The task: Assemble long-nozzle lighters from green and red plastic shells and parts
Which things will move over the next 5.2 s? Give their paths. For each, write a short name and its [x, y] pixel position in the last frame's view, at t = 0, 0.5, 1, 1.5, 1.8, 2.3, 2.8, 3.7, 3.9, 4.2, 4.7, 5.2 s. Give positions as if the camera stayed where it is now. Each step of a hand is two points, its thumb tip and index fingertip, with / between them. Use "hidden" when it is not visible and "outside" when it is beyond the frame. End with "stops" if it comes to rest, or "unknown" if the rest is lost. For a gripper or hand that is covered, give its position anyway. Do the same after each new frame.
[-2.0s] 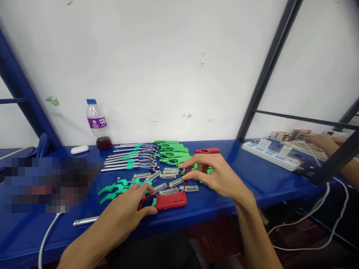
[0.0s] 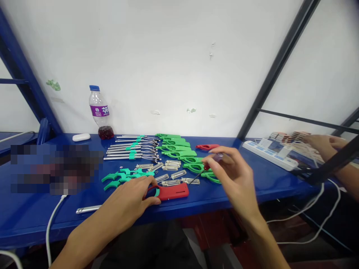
red long-nozzle lighter: [164, 193] [164, 193] [164, 193] [164, 192] [167, 201] [166, 192] [165, 192] [166, 192] [166, 192] [167, 194] [167, 192] [178, 189]
small screwdriver: [204, 170] [196, 170] [196, 170] [193, 169] [192, 178] [194, 172] [193, 171] [193, 173] [196, 172] hidden hidden hidden
left hand: [157, 196]/[156, 190] [158, 196]/[156, 191] [158, 197]/[156, 191] [158, 195]/[156, 190] [159, 201]/[160, 193] [160, 195]/[160, 189] [160, 195]/[160, 189] [161, 196]/[159, 190] [160, 195]/[158, 189] [159, 200]/[156, 194] [158, 190]/[158, 195] [163, 186]/[171, 185]
right hand: [211, 162]/[210, 154] [200, 161]/[198, 152] [200, 161]/[198, 149] [195, 162]/[194, 150] [195, 163]/[186, 155] [193, 166]/[191, 161] [193, 163]/[189, 155] [199, 166]/[190, 153] [196, 164]/[192, 157] [224, 160]/[216, 154] [181, 204]/[173, 189] [191, 194]/[182, 182]

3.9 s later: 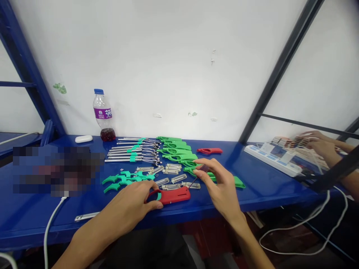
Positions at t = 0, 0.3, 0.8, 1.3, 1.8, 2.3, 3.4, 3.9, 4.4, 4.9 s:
red long-nozzle lighter: [166, 197] [167, 198] [167, 197] [179, 193] [265, 164] [261, 167] [263, 170] stops
red plastic shell half: [210, 152] [210, 152] [210, 152] [210, 152] [210, 152] [210, 152] [213, 144] [181, 203] [169, 200] [169, 200]
red plastic shell half: [210, 150] [210, 150] [210, 150] [210, 150] [210, 150] [210, 150] [213, 143] [181, 200] [212, 160] [218, 160]
left hand: [160, 200]/[158, 193] [159, 204]/[156, 198] [158, 194]/[158, 200] [163, 190]/[171, 190] [127, 155]/[129, 145] unknown
right hand: [197, 169]/[192, 161] [225, 165]/[217, 159] [181, 209]/[173, 193] [192, 200]/[182, 187] [271, 165]/[268, 176] [265, 168]/[272, 174] [216, 149]/[216, 147] [185, 205]/[184, 193] [211, 165]/[212, 160] [216, 156]/[215, 154]

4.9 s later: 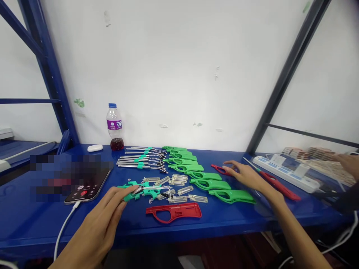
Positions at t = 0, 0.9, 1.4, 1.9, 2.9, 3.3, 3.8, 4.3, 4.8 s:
metal nozzle with green collar and wires: [134, 195] [136, 206] [142, 207] [144, 208] [144, 214] [144, 215] [145, 211] [141, 212] [136, 212]
left hand: [125, 202]/[137, 187] [136, 210]/[143, 197] [142, 211]/[148, 201] [139, 213]/[149, 205] [134, 215]/[151, 211] [135, 214]/[152, 213] [136, 215]/[149, 207] [149, 192]/[153, 191] [145, 185]/[146, 188]
right hand: [224, 166]/[222, 164] [184, 213]/[183, 208] [180, 214]/[181, 212] [180, 221]/[180, 215] [184, 217]/[180, 216] [184, 217]/[181, 217] [185, 214]/[180, 216] [178, 218]/[182, 215] [180, 213]/[182, 215]

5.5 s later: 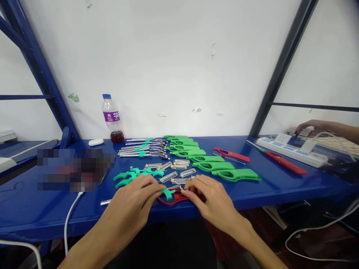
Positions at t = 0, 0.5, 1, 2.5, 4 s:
metal nozzle with green collar and wires: [107, 203] [117, 200] [120, 198] [110, 202] [112, 192]
teal plastic trigger: [167, 194] [173, 195] [175, 196] [176, 193] [173, 193]
left hand: [158, 188]/[166, 191] [164, 192]/[171, 192] [167, 192]/[175, 189] [157, 190]/[164, 192] [152, 190]/[159, 196]
right hand: [184, 191]/[186, 195] [182, 196]/[185, 198] [182, 198]/[186, 199] [180, 198]/[176, 192] [180, 200]/[174, 196]

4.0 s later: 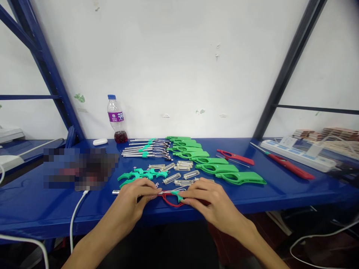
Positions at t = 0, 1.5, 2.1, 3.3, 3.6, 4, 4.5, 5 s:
metal nozzle with green collar and wires: [117, 192] [127, 197] [147, 196] [122, 197] [120, 198] [145, 196] stops
left hand: [156, 191]/[163, 197] [169, 202]/[180, 199] [150, 184]/[158, 179] [166, 196]/[169, 200] [164, 196]/[170, 198] [156, 170]/[159, 167] [158, 178]/[155, 182] [155, 182]/[154, 189]
right hand: [184, 202]/[178, 198] [188, 201]/[187, 202] [192, 188]/[189, 185] [185, 189]/[179, 194] [189, 184]/[183, 182] [219, 170]/[202, 139] [200, 175]/[196, 167] [203, 184]/[201, 179]

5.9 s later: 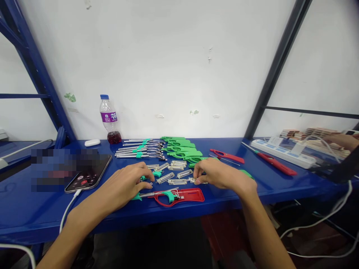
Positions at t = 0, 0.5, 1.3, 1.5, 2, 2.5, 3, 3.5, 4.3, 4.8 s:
clear plastic fuel tank: [195, 180] [191, 176] [183, 175] [190, 163] [183, 185] [182, 186] [183, 185] [183, 184] stops
small metal lever clip: [151, 184] [160, 174] [172, 181] [174, 183] [177, 187] [177, 187] [179, 185] [180, 184] stops
left hand: [151, 181]/[153, 183] [161, 174]/[163, 173] [172, 183]/[170, 185] [171, 183]/[173, 186] [174, 186]/[176, 193] [173, 188]/[177, 194] [175, 184]/[178, 191] [173, 185]/[179, 190] [175, 181]/[178, 187] [176, 183]/[180, 187]
right hand: [196, 182]/[196, 181] [195, 176]/[193, 180] [188, 175]/[185, 175] [194, 168]/[190, 169] [188, 184]/[185, 189] [189, 186]/[182, 188] [189, 186]/[182, 186] [190, 186]/[183, 186] [191, 186]/[184, 184] [192, 187]/[184, 183]

